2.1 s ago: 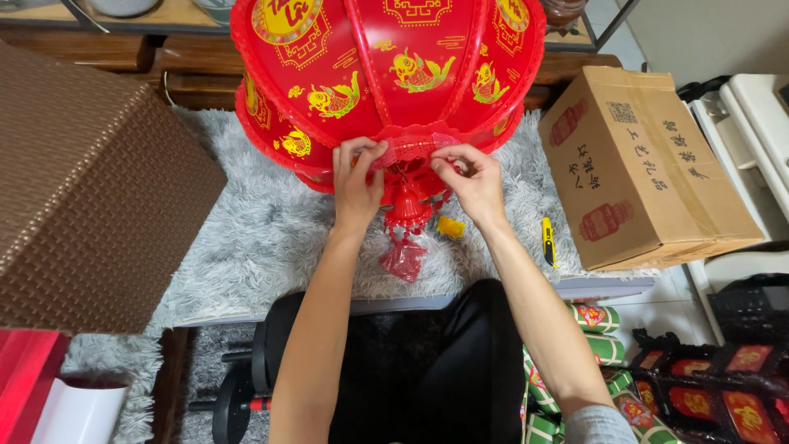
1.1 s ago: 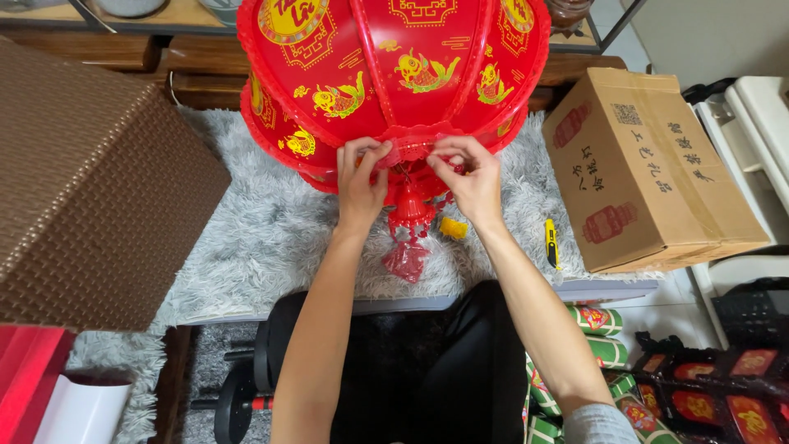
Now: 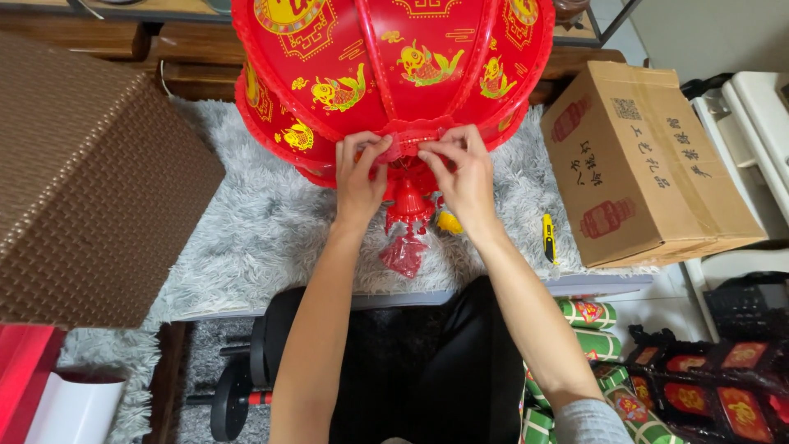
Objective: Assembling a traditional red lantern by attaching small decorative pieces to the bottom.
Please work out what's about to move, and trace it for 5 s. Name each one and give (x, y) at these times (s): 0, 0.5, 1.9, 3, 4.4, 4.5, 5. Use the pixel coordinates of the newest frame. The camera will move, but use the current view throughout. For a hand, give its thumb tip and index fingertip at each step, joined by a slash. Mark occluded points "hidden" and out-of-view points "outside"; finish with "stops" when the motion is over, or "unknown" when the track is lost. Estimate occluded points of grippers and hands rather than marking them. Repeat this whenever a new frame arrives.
large red lantern with gold fish: (392, 79) (394, 77) (396, 77) (416, 74) (414, 81) stops
pink plastic decorative piece: (390, 149) (390, 149) (390, 149) (390, 149) (430, 160) (431, 161) (434, 156)
left hand: (382, 157)/(392, 139) (382, 164)/(393, 144) (380, 158)/(392, 136) (374, 160)/(376, 150) (397, 168)/(413, 152) (398, 169)/(415, 154) (398, 162)/(415, 144)
right hand: (420, 153)/(421, 147) (425, 163)/(425, 154) (452, 170)/(461, 161) (465, 168)/(473, 167) (448, 155)/(448, 165) (446, 153)/(450, 167) (449, 144)/(453, 161)

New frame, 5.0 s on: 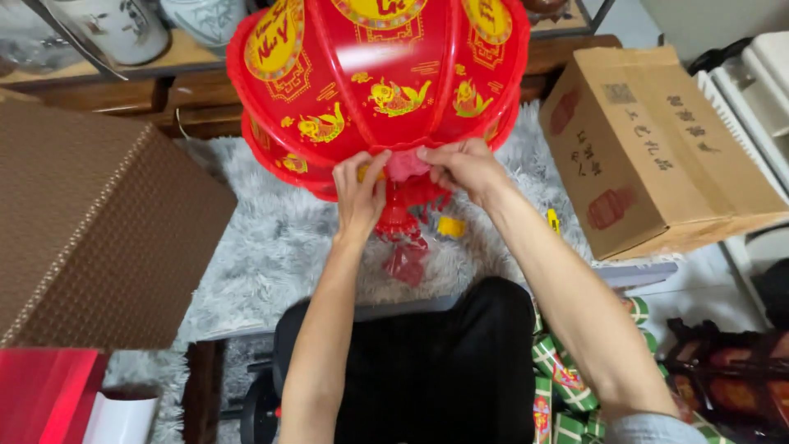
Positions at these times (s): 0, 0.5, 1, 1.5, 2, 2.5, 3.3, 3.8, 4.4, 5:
pink plastic decorative piece: (406, 164) (477, 204) (471, 223) stops
small red plastic clip: hidden hidden hidden hidden (425, 235) (425, 188) (407, 171) (405, 174) (395, 178) (391, 182)
left hand: (378, 174)/(387, 155) (369, 163)/(379, 146) (374, 168)/(380, 144) (374, 170)/(380, 146) (375, 168)/(379, 145) (380, 160)/(387, 146) (414, 187)/(401, 171) (409, 187)/(404, 177) (400, 174)/(394, 191) (385, 167)/(393, 189)
right hand: (418, 151)/(426, 167) (487, 201)/(493, 215) (439, 232)/(432, 228) (425, 256)/(431, 249) (429, 240)/(428, 237) (428, 194)/(422, 164) (418, 180)/(406, 163) (413, 179)/(407, 174) (397, 200)/(396, 169) (403, 182)/(401, 174)

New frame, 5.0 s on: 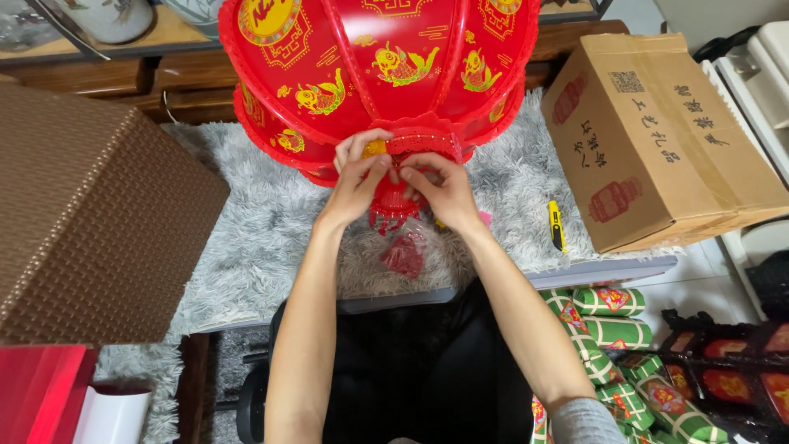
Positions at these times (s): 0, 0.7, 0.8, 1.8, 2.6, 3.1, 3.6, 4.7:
large red lantern with gold fish: (380, 86) (380, 87) (379, 86) (379, 90) (379, 87) (380, 90) (380, 87) (386, 69)
small red plastic clip: (394, 174) (396, 173) (397, 172) (399, 148) (414, 156) hidden hidden hidden
left hand: (388, 157)/(396, 181) (392, 159)/(396, 180) (391, 158)/(396, 178) (391, 164)/(396, 139) (393, 163)/(409, 152) (387, 163)/(409, 152) (377, 165)/(390, 136) (358, 139)/(359, 140)
right hand: (406, 174)/(404, 165) (397, 177)/(402, 161) (402, 178)/(405, 164) (410, 147)/(410, 139) (430, 171)/(425, 157) (408, 159)/(407, 151) (426, 156)/(427, 135) (441, 149)/(447, 143)

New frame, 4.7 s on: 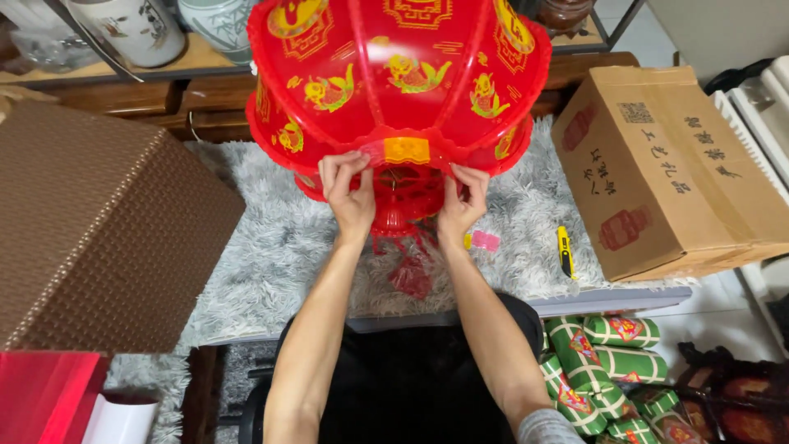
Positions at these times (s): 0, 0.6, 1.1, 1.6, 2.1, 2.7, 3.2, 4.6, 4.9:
large red lantern with gold fish: (397, 96) (381, 115) (374, 113) (375, 109) (380, 116) (382, 114) (380, 116) (375, 111) (374, 108)
yellow plastic decorative piece: (406, 150) (412, 178) (402, 179) (403, 176) (403, 185) (480, 179) (489, 245) hidden (471, 248)
small red plastic clip: hidden hidden hidden hidden hidden hidden hidden (434, 251) (424, 175)
left hand: (368, 161)/(369, 162) (387, 191)/(397, 173) (398, 185)/(404, 169) (395, 184)/(401, 171) (398, 190)/(401, 173) (386, 179)/(387, 167) (382, 172)/(383, 163) (387, 170)/(384, 159) (394, 173)/(395, 152)
right hand: (449, 172)/(454, 166) (432, 173)/(427, 179) (424, 165)/(437, 179) (417, 171)/(442, 179) (413, 176)/(424, 189) (494, 174)/(491, 183) (499, 238)/(517, 233) (441, 245)/(442, 237) (435, 175)/(422, 161)

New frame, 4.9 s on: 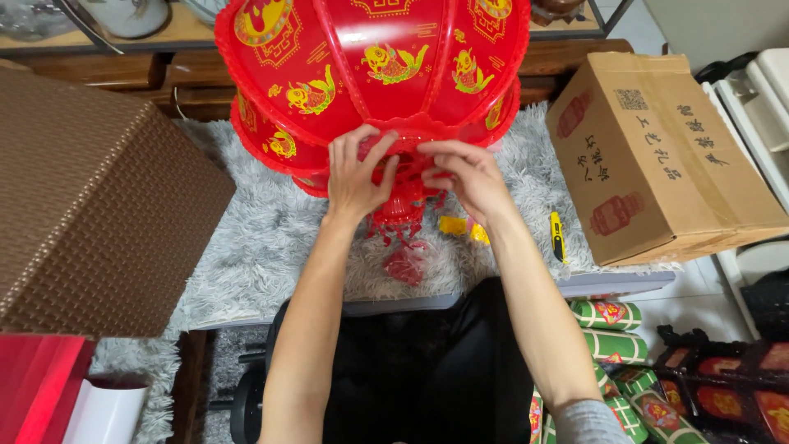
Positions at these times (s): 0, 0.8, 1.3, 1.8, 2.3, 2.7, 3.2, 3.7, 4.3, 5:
small red plastic clip: (425, 158) (411, 142) (397, 144) (386, 141) (402, 142) (396, 144) (393, 145) hidden hidden hidden
left hand: (394, 155)/(396, 133) (399, 155)/(401, 145) (394, 147)/(393, 145) (383, 144)/(383, 147) (396, 158)/(390, 144) (394, 157)/(390, 144) (395, 157)/(391, 145) (394, 155)/(397, 142) (392, 152)/(402, 149) (374, 162)/(383, 138)
right hand: (437, 157)/(424, 143) (426, 136)/(411, 127) (400, 147)/(397, 137) (388, 145)/(382, 141) (413, 138)/(402, 131) (406, 144)/(402, 139) (402, 148)/(400, 146) (408, 157)/(404, 150) (404, 162)/(401, 148) (441, 152)/(437, 132)

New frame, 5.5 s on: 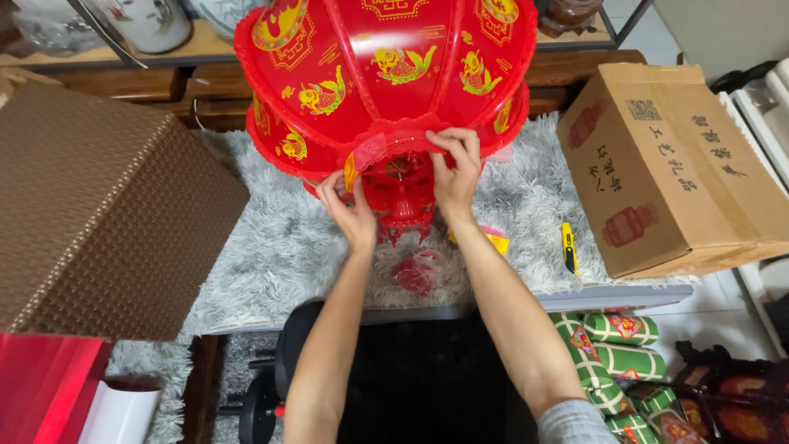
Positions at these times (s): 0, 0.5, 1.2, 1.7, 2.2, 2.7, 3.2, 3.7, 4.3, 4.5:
large red lantern with gold fish: (387, 92) (387, 71) (377, 115) (382, 115) (376, 114) (375, 115) (372, 113) (371, 114) (376, 110) (373, 103)
pink plastic decorative piece: (370, 150) (370, 150) (406, 193) (416, 186) (501, 196) (484, 226) stops
small red plastic clip: hidden hidden hidden hidden hidden hidden hidden (430, 255) (409, 196) (400, 180)
left hand: (359, 178)/(344, 173) (362, 150)/(357, 147) (383, 197)/(382, 183) (408, 197)/(403, 175) (381, 189)/(383, 174) (377, 178)/(377, 164) (380, 178)/(377, 162) (380, 178)/(376, 162) (394, 183)/(399, 165) (397, 180)/(399, 175)
right hand: (432, 142)/(429, 135) (454, 145)/(462, 136) (428, 179)/(430, 203) (420, 171)/(431, 185) (511, 188)/(520, 211) (496, 221)/(491, 220) (419, 270)/(415, 257) (434, 259)/(436, 252) (413, 204)/(409, 193) (396, 192)/(404, 178)

